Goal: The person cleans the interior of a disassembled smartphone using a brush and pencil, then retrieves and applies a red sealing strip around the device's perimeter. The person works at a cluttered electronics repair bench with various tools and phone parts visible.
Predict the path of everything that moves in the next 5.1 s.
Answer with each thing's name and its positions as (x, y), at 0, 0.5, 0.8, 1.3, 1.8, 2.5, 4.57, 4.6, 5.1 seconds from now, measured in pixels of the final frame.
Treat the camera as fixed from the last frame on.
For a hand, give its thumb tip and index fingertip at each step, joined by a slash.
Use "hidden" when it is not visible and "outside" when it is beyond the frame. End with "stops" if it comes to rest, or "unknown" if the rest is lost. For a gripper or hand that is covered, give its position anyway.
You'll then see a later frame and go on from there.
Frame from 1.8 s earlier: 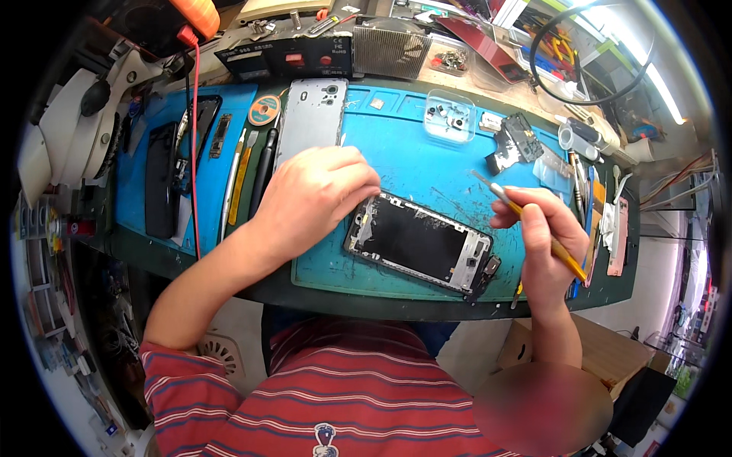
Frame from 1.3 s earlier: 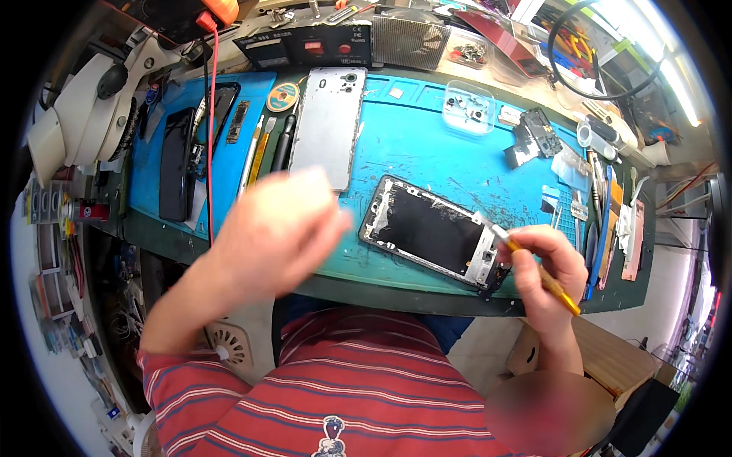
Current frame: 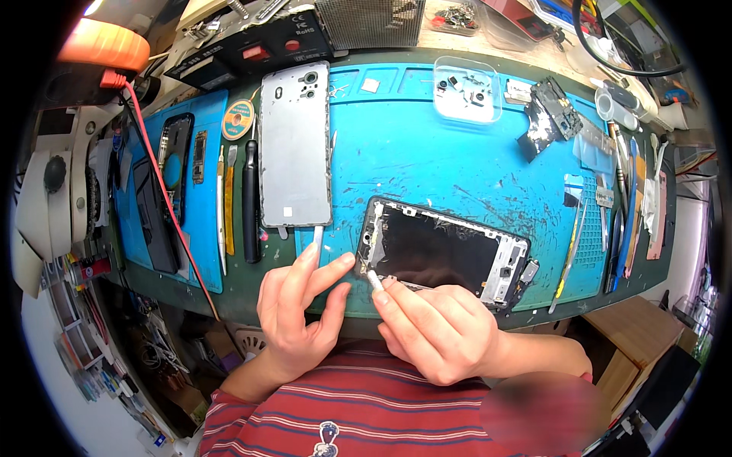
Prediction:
gold-handled craft knife: (395, 311) (394, 305) (395, 304) (396, 312) (395, 313) (392, 305) (373, 317) (377, 310) (383, 317)
left hand: (342, 282)/(316, 244) (341, 283)/(312, 244) (341, 284)/(312, 244) (342, 283)/(313, 243) (342, 284)/(312, 244) (342, 284)/(312, 243) (357, 286)/(337, 241) stops
right hand: (389, 316)/(388, 288) (387, 308)/(387, 281) (387, 307)/(386, 280) (388, 308)/(389, 278) (388, 306)/(390, 277) (385, 296)/(386, 265) (384, 268)/(381, 260) (386, 267)/(383, 258) (398, 268)/(394, 258)

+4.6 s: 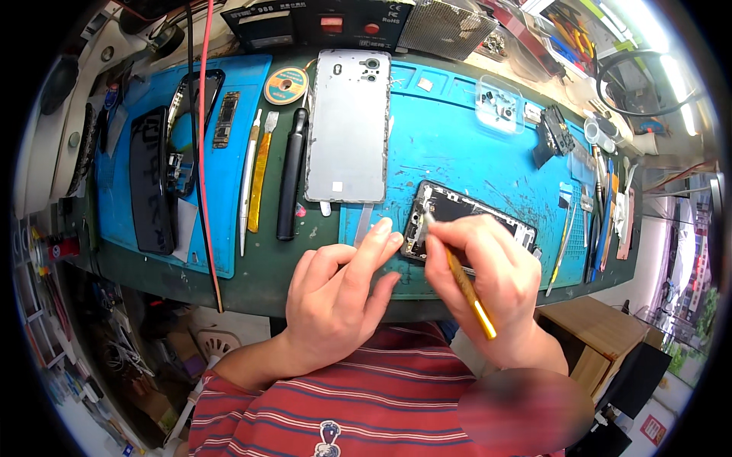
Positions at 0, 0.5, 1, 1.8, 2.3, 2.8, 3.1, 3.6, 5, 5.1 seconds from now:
gold-handled craft knife: (459, 274) (458, 283) (570, 254) stops
blue toothbrush: (603, 231) (603, 231) (607, 222) (483, 228) (492, 195) (472, 228) (470, 265) (476, 222) (488, 170) (489, 179)
left hand: (384, 272)/(389, 221) (384, 272)/(388, 221) (375, 269)/(383, 228) (377, 269)/(398, 247) (381, 271)/(401, 248) (378, 274)/(396, 253) (375, 308)/(391, 309) (382, 281)/(402, 260) (379, 275)/(403, 249) (378, 274)/(403, 249)
right hand: (429, 248)/(437, 237) (438, 249)/(443, 237) (592, 252)/(604, 233) (519, 245)/(521, 225) (529, 230)/(531, 211) (515, 246)/(511, 235) (518, 250)/(510, 245) (519, 232)/(521, 215) (529, 171)/(528, 149) (532, 174)/(530, 153)

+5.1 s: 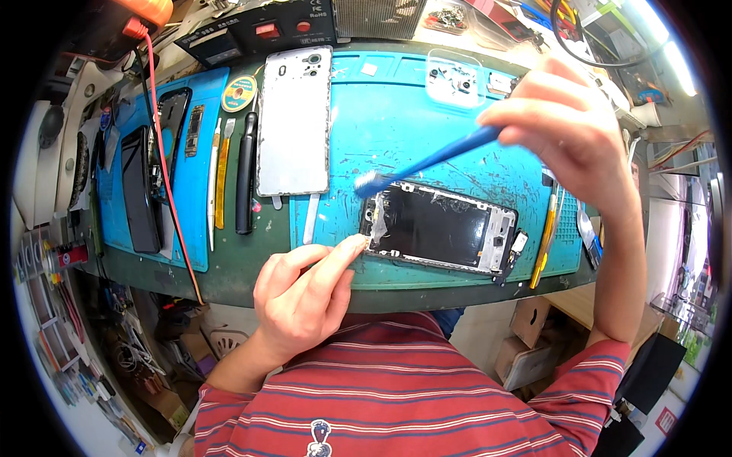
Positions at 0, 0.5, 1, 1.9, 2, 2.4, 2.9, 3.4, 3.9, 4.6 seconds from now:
blue toothbrush: (437, 157) (424, 179) (420, 241) (433, 305) (432, 232) (425, 310) (428, 280) (507, 264) (604, 214) (585, 208)
left hand: (343, 265)/(356, 238) (338, 263)/(351, 244) (323, 277)/(310, 267) (317, 267)/(304, 241) (317, 265)/(305, 241) (318, 262)/(301, 241) (322, 260)/(307, 238) (340, 265)/(352, 242) (349, 275)/(353, 235) (339, 268)/(351, 239)
right hand: (491, 146)/(484, 122) (485, 159)/(480, 131) (479, 242)/(479, 224) (486, 256)/(483, 247) (485, 255)/(484, 244) (472, 270)/(473, 262) (478, 261)/(480, 256) (548, 264)/(542, 259) (595, 258)/(602, 241) (578, 246)/(588, 227)

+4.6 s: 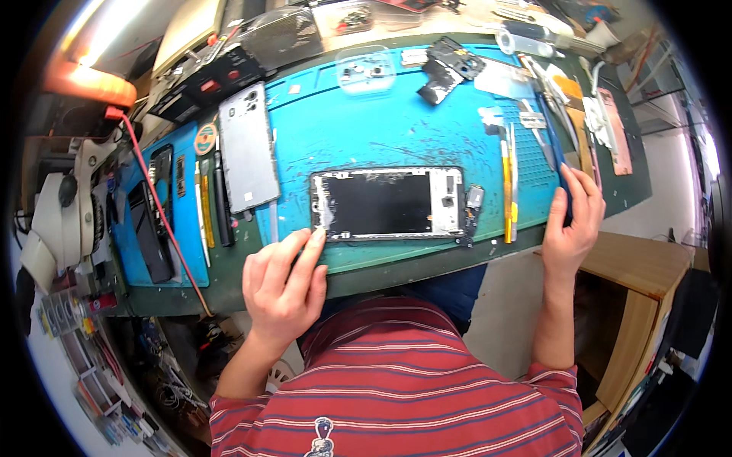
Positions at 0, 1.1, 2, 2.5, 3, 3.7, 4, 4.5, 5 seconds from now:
gold-handled craft knife: (507, 187) (507, 187) (507, 187) (507, 187) (507, 187) (507, 187) (507, 187) (507, 187) (525, 160)
blue toothbrush: (556, 149) (554, 140) (554, 140) (556, 134) (433, 200) (419, 188) (471, 218) (575, 144) (551, 135)
disassembled phone frame: (387, 203) (387, 203) (387, 203) (387, 203) (387, 203) (387, 203) (387, 203) (387, 203) (406, 179)
left hand: (316, 264)/(317, 235) (319, 233)/(314, 228) (295, 303)/(309, 297) (356, 335)/(360, 320) (363, 312)/(377, 291) (387, 325)/(397, 304) (401, 354)/(399, 335) (397, 285)/(427, 259) (404, 219)/(413, 149)
right hand: (562, 191)/(565, 167) (566, 195)/(569, 171) (528, 180)/(523, 152) (578, 182)/(583, 167) (484, 233)/(467, 197) (488, 189)/(468, 156) (532, 222)/(523, 190) (586, 191)/(592, 163) (507, 178)/(513, 152)

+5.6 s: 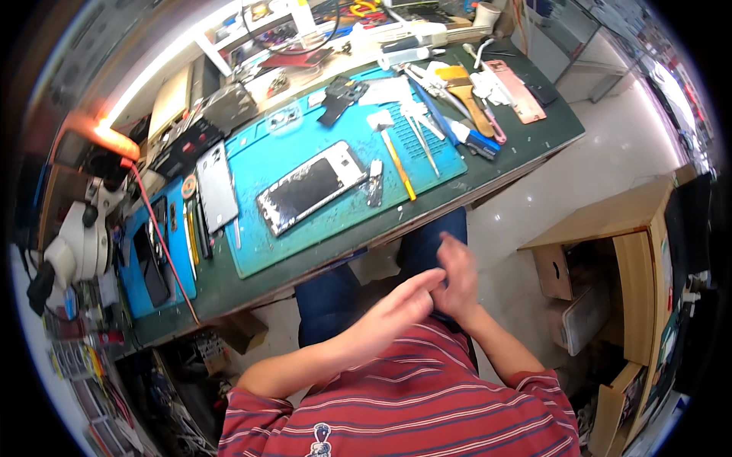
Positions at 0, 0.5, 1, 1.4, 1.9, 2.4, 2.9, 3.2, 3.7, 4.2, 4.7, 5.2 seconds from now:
left hand: (424, 307)/(436, 286) (315, 227)/(295, 178) (316, 234)/(318, 189) (305, 246)/(319, 212) (297, 233)/(307, 207) (294, 234)/(301, 215) (291, 233)/(299, 219) (274, 224)/(277, 215) (368, 293)/(390, 278) (397, 267)/(396, 241) (382, 198)/(342, 182) (355, 182)/(333, 165)
right hand: (429, 274)/(437, 248) (433, 261)/(435, 244) (451, 261)/(456, 251) (485, 249)/(487, 233) (484, 260)/(498, 248) (480, 256)/(495, 241) (479, 257)/(494, 242) (486, 231)/(495, 217) (373, 337)/(361, 318) (425, 189)/(419, 178) (452, 225)/(448, 215) (454, 238)/(454, 230)

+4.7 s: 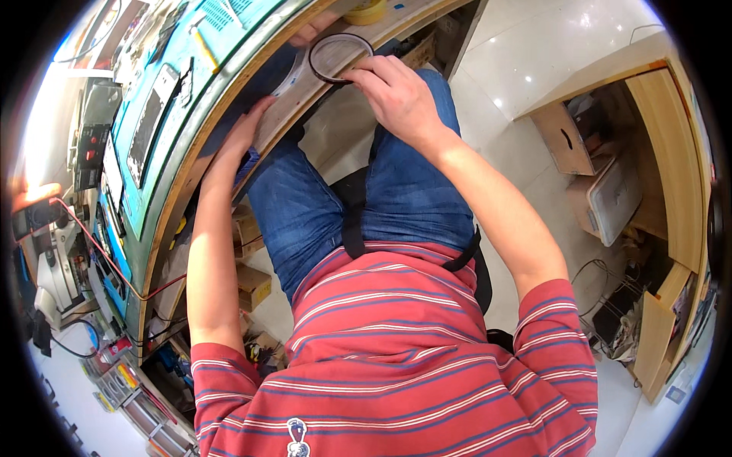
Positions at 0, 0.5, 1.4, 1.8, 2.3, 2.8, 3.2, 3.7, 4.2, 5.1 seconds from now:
thin black tape roll: (341, 58) (355, 68) (352, 74) (336, 65) (315, 37) (276, 82) hidden hidden hidden hidden
thin red tape roll: hidden hidden hidden hidden hidden hidden (311, 123) (308, 163) (292, 173) (285, 186)
clear plastic bag of tape rolls: (286, 78) (274, 70) (278, 76) (282, 94) (260, 91) (262, 113) (296, 91) hidden hidden hidden
left hand: (274, 94)/(246, 101) (243, 92)/(225, 88) (272, 116)/(258, 83) (269, 133)/(280, 103) (224, 116)/(220, 105) (234, 117)/(227, 112) (270, 114)/(263, 109) (286, 183)/(285, 164) (281, 192)/(268, 170) (273, 197)/(273, 189)
right hand: (366, 88)/(348, 75) (374, 103)/(364, 91) (365, 109)/(356, 97) (343, 103)/(335, 91) (330, 67)/(319, 60) (294, 100)/(280, 92) (329, 120)/(325, 107) (332, 150)/(328, 135) (303, 147)/(301, 132) (286, 170)/(269, 158)

